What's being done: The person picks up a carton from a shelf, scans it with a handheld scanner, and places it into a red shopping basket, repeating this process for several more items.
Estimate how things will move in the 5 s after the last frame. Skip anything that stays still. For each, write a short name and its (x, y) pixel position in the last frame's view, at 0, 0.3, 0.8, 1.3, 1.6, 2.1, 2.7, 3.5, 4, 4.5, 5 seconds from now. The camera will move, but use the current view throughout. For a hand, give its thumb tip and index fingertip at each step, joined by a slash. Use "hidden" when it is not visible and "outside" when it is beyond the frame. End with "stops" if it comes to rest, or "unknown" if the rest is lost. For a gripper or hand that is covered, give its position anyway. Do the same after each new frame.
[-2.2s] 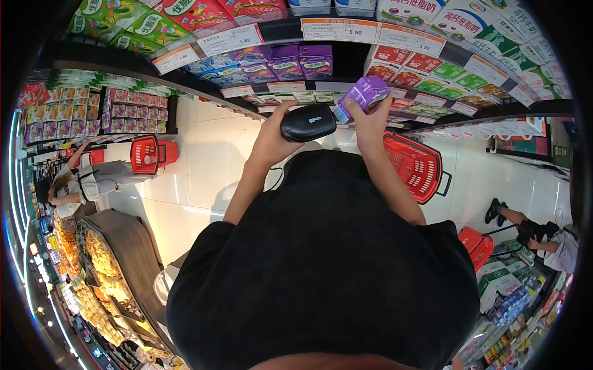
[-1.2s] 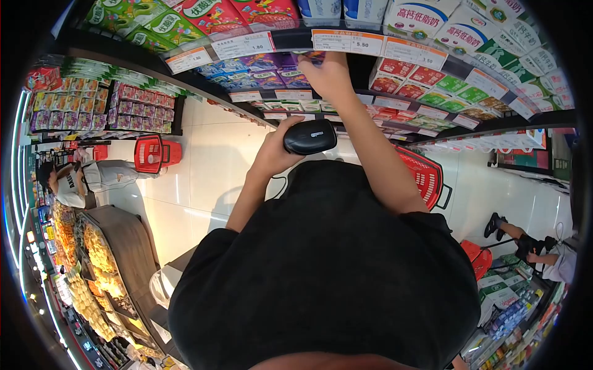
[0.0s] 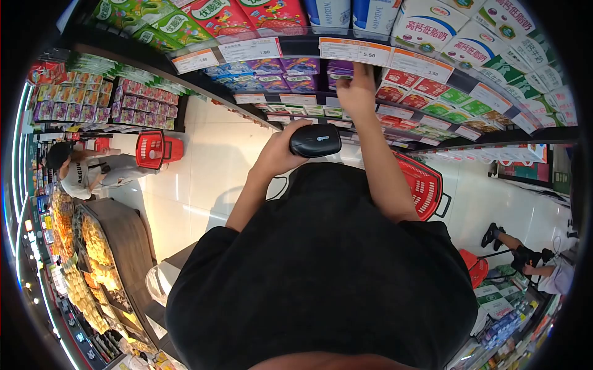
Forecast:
black handheld barcode scanner: (315, 141) (313, 141) (320, 138) (320, 136) (313, 131) (319, 128) (320, 130) (319, 135) (319, 136) (313, 134) (305, 137)
purple drink carton: (338, 74) (344, 74) (343, 70) (349, 72) (351, 78) (372, 114) (373, 111) (372, 114) (372, 115) (356, 104) (343, 75)
left hand: (310, 154)/(309, 121) (309, 154)/(307, 121) (316, 152)/(317, 118) (316, 150)/(315, 117) (313, 145)/(307, 113) (317, 146)/(311, 107) (315, 148)/(312, 111) (316, 150)/(312, 116) (315, 151)/(311, 117) (312, 149)/(305, 117) (304, 152)/(297, 118)
right hand: (342, 78)/(350, 51) (333, 77)/(337, 54) (303, 74)/(321, 73) (332, 75)/(360, 53) (336, 88)/(365, 66) (364, 112)/(380, 100) (361, 106)/(380, 99) (363, 109)/(382, 100) (361, 110)/(380, 101) (333, 119)/(367, 85) (328, 83)/(357, 62)

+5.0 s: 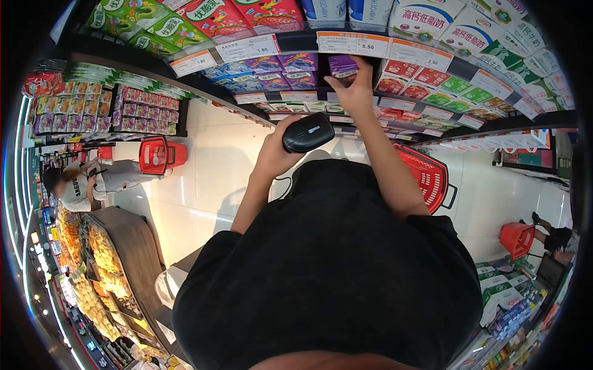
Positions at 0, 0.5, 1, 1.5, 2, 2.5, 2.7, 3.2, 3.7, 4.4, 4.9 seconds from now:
black handheld barcode scanner: (309, 133) (318, 131) (315, 129) (324, 128) (323, 122) (302, 146) (300, 146) (294, 135) (306, 137) stops
purple drink carton: (343, 69) (331, 74) (331, 75) (325, 74) stops
blue and white yogurt carton: (324, 12) (324, 12) (324, 12) (324, 12) (324, 12) (372, 42) (368, 113) (344, 136) (360, 127) (372, 114) (366, 114)
left hand: (308, 149)/(299, 115) (316, 145)/(311, 111) (311, 143)/(308, 111) (320, 142)/(320, 107) (325, 142)/(319, 103) (302, 165)/(301, 128) (299, 166)/(300, 128) (293, 154)/(297, 119) (296, 160)/(305, 131) (303, 166)/(312, 133) (302, 164)/(309, 131)
right hand: (328, 78)/(356, 55) (337, 85)/(335, 61) (347, 77)/(338, 63) (364, 89)/(363, 73) outside (325, 63)/(349, 1) (371, 105)/(372, 82) (356, 115)/(326, 114) (371, 114)/(344, 106) (347, 116)/(364, 97) (339, 120)/(360, 97)

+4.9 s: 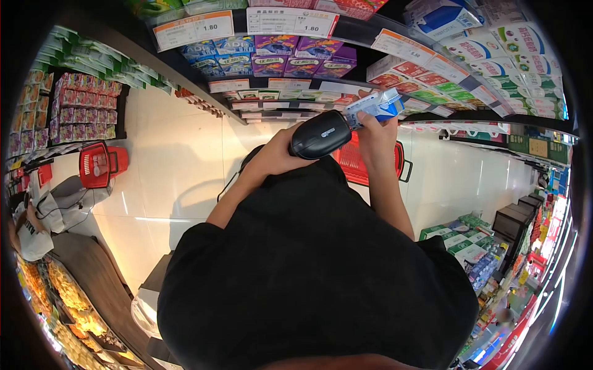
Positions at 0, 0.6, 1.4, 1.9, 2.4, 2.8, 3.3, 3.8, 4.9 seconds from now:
purple drink carton: (318, 47) (318, 47) (318, 47) (318, 47) (318, 47) (318, 47) (318, 47) (322, 48) (378, 107)
blue and white yogurt carton: (373, 108) (368, 102) (456, 79) (463, 10) outside (412, 5) stops
left hand: (317, 162)/(319, 125) (314, 158)/(316, 128) (309, 161)/(311, 141) (309, 162)/(310, 140) (307, 164)/(313, 138) (306, 163)/(312, 141) (306, 160)/(312, 133) (306, 164)/(311, 135) (309, 156)/(300, 130)
right hand: (359, 115)/(375, 93) (351, 110)/(369, 84) (432, 78)/(525, 77) unknown

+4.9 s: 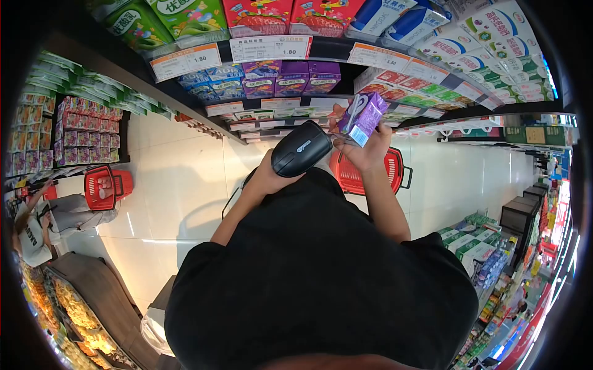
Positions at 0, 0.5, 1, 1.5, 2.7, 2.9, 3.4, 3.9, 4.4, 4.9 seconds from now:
purple drink carton: (362, 117) (354, 119) (359, 113) (365, 112) (363, 113) (364, 112) (360, 113) (360, 104) (348, 77) (302, 67)
left hand: (302, 170)/(292, 147) (303, 173)/(300, 158) (302, 172)/(300, 160) (299, 177)/(296, 147) (303, 178)/(304, 151) (303, 182)/(302, 142) (301, 179)/(303, 152) (299, 180)/(299, 144) (299, 181)/(301, 152) (300, 180)/(302, 149)
right hand: (383, 119)/(354, 100) (351, 111)/(346, 108) (377, 109)/(344, 98) (400, 113)/(353, 90) (395, 108)/(376, 91) (397, 106)/(379, 90) (392, 107)/(375, 92) (386, 105)/(371, 91) (344, 89)/(364, 68) (312, 56)/(313, 47)

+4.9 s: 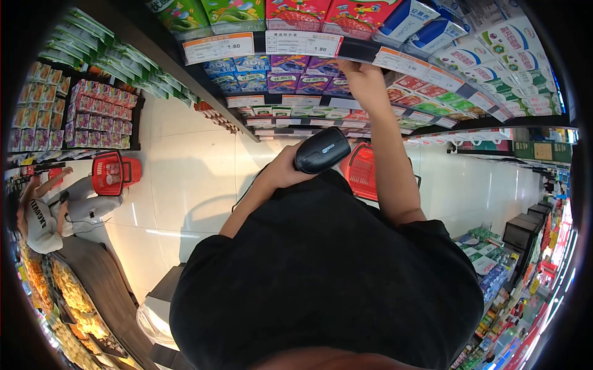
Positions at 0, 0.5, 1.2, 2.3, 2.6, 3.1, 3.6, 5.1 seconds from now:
purple drink carton: (339, 86) (339, 86) (354, 78) (355, 112) (364, 111) (366, 105) hidden (362, 115)
right hand: (338, 56)/(339, 47) (348, 72)/(348, 58) (359, 84)/(359, 64) (363, 112)/(348, 108) (353, 113)/(372, 102) (349, 109)/(384, 95) unknown

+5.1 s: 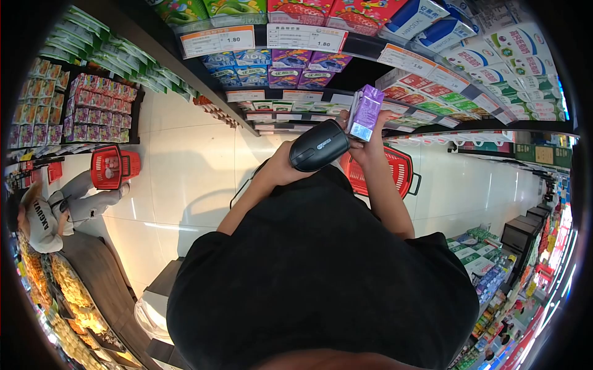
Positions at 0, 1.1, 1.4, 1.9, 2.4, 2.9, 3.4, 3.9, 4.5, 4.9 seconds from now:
black handheld barcode scanner: (319, 146) (319, 147) (327, 149) (331, 153) (319, 141) (324, 140) (327, 148) stops
purple drink carton: (330, 61) (330, 61) (330, 61) (330, 62) (359, 81) (373, 114) (382, 118) (382, 116) (379, 86) (370, 74)
purple drink carton: (365, 113) (349, 77) (348, 78) (343, 75) stops
left hand: (318, 170)/(317, 152) (318, 171)/(318, 157) (323, 174)/(324, 160) (325, 177)/(328, 162) (315, 168)/(317, 152) (321, 165)/(323, 137) (318, 172)/(324, 143) (317, 172)/(323, 145) (317, 170)/(323, 142) (317, 169)/(321, 140)
right hand: (383, 108)/(348, 108) (349, 79)/(354, 58) (348, 80)/(349, 59) (344, 65)/(343, 47) (365, 98)/(357, 75) (407, 115)/(378, 99) (413, 101)/(386, 101) (416, 99)/(388, 98) (416, 82)/(400, 67) (412, 69)/(403, 52)

